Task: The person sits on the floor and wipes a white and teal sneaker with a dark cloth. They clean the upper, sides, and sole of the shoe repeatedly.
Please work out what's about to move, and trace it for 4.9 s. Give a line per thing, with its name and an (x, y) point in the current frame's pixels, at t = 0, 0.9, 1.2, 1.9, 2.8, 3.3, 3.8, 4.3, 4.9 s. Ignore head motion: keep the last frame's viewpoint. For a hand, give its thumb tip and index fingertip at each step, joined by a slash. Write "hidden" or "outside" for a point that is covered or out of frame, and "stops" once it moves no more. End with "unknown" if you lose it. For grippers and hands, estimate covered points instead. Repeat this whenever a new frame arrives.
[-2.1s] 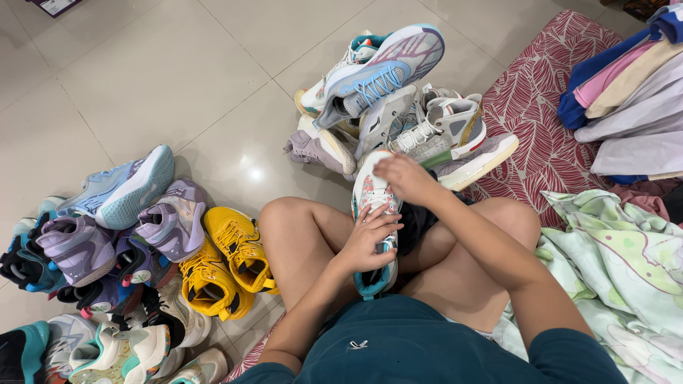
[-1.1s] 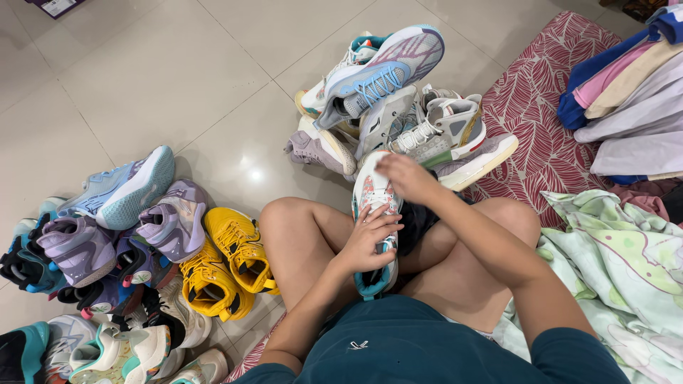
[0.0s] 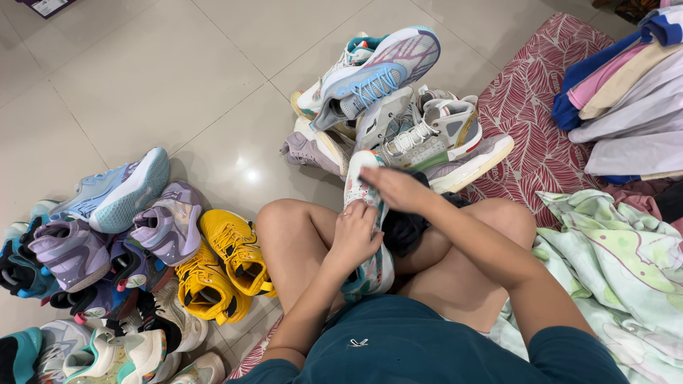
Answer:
left hand: (381, 235)/(375, 212) (354, 240)/(338, 201) (369, 236)/(357, 202) stops
right hand: (380, 189)/(363, 174) (377, 204)/(362, 196) (375, 204)/(361, 190) (379, 177)/(371, 163) (378, 188)/(369, 177) (376, 204)/(365, 193) (375, 201)/(363, 191) (378, 183)/(369, 173) (377, 183)/(367, 173)

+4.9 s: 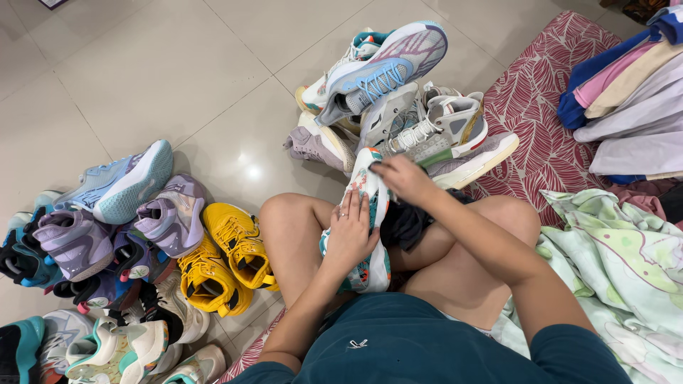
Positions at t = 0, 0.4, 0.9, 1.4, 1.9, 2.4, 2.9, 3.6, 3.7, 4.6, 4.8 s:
white and teal sneaker: (365, 221) (365, 220) (365, 220) (365, 221) (365, 222) (365, 222) (364, 222) (359, 236) (359, 237) (381, 236) (383, 247)
dark cloth: (407, 220) (407, 220) (407, 221) (406, 224) (406, 223) (407, 220) (409, 222) (408, 212) (414, 212) (419, 228) (423, 243)
left hand: (376, 230)/(363, 195) (376, 229)/(363, 195) (376, 229)/(363, 195) (375, 229)/(363, 195) (376, 230)/(362, 196) (375, 230)/(362, 196) (366, 214)/(347, 190) (364, 227)/(349, 190) (363, 227)/(347, 193) (371, 217)/(369, 203) (371, 223)/(358, 198)
right hand: (384, 178)/(374, 167) (385, 175)/(376, 165) (384, 191)/(373, 180) (384, 198)/(375, 188) (383, 194)/(373, 185) (389, 177)/(379, 168) (380, 177)/(383, 167) (360, 219)/(354, 201) (368, 210)/(363, 189) (398, 256)/(392, 232) (417, 290)/(397, 271)

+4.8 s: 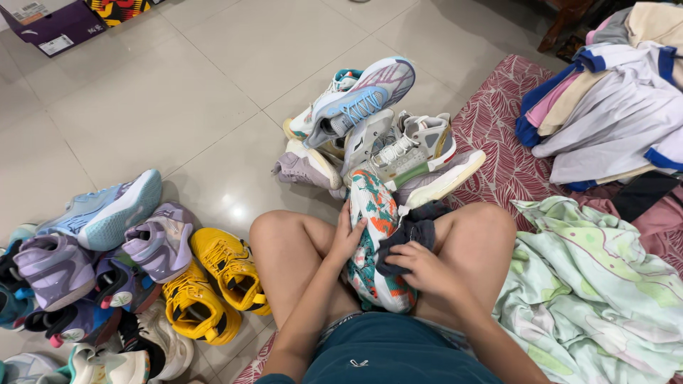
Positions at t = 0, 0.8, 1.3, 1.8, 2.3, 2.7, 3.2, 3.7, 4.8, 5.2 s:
white and teal sneaker: (376, 241) (382, 234) stops
dark cloth: (412, 231) (423, 211) (410, 205) (422, 201) (420, 214) (418, 201) (427, 199) (416, 217) (411, 213) (419, 208)
left hand: (364, 219)/(350, 198) (376, 224)/(369, 196) (369, 226)/(354, 191) (362, 218)/(353, 191) (365, 214)/(357, 190) (367, 214)/(360, 189) (366, 212)/(359, 188) (361, 210)/(357, 188) (350, 209)/(357, 190) (355, 209)/(357, 188)
right hand: (410, 275)/(390, 258) (392, 230)/(392, 218) (375, 233)/(366, 217) (378, 183)/(370, 164) (402, 245)/(385, 229) (376, 191)/(368, 169) (400, 206)/(387, 187) (402, 258)/(382, 251) (367, 234)/(362, 229) (396, 242)/(379, 241)

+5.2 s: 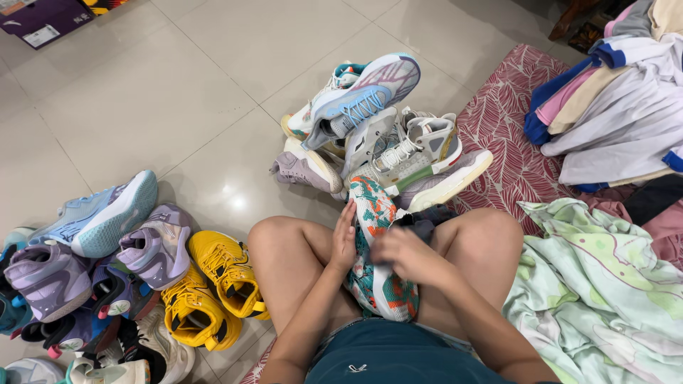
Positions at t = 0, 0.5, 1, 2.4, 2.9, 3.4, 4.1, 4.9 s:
left hand: (351, 227)/(353, 204) (364, 234)/(357, 207) (366, 231)/(353, 203) (363, 231)/(352, 204) stops
right hand: (395, 262)/(377, 262) (387, 254)/(374, 238) (361, 208)/(368, 187) (376, 215)/(377, 195) (390, 253)/(389, 232) (373, 225)/(379, 204) (359, 212)/(354, 192) (364, 226)/(362, 201)

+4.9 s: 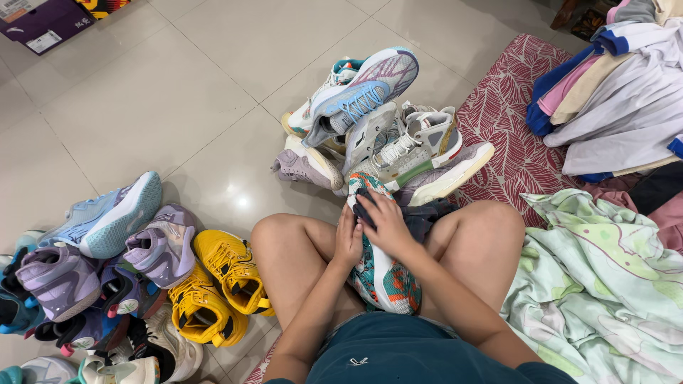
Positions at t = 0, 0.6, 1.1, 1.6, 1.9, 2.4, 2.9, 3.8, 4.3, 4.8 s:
white and teal sneaker: (380, 244) (380, 243) (379, 243) (380, 245) (379, 245) (377, 245) (373, 250) (384, 314) outside (354, 383)
dark cloth: (417, 221) (428, 226) (420, 221) (426, 216) (415, 223) (422, 216) (411, 244) (421, 287) (431, 284) (439, 281)
left hand: (360, 224)/(352, 200) (360, 225)/(352, 199) (357, 224)/(351, 201) (354, 224)/(353, 200) (348, 221)/(349, 200) (335, 218)/(345, 197) (370, 207)/(353, 189) (386, 310)/(361, 250) (311, 356)/(357, 316) (311, 319)/(365, 279)
right hand: (365, 222)/(362, 197) (404, 264)/(391, 254) (364, 226)/(367, 202) (373, 226)/(364, 206) (377, 251)/(363, 239) (370, 225)/(358, 212) (392, 287)/(379, 281) (415, 274)/(409, 258) unknown

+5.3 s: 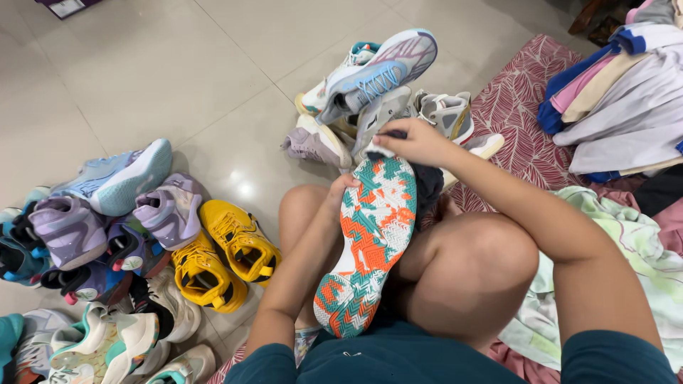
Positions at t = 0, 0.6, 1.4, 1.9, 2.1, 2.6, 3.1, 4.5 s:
white and teal sneaker: (368, 243) (364, 232) (367, 226) (358, 224) (365, 223) (359, 219) (362, 226) (360, 226)
dark cloth: (426, 181) (421, 185) (416, 179) (400, 161) (413, 185) (404, 158) (412, 182) (407, 189)
left hand: (356, 182)/(388, 173) (354, 151)/(376, 149) (371, 140)/(374, 144) (371, 143)/(375, 142) (372, 145)/(374, 142) (370, 141)/(373, 138) (361, 151)/(369, 138) (363, 152)/(363, 147)
right hand: (379, 144)/(380, 145) (376, 181)/(365, 173) (380, 179)/(364, 169) (377, 218)/(361, 214) (383, 189)/(364, 182) (372, 215)/(354, 210) (386, 157)/(368, 134) (391, 164)/(370, 150)

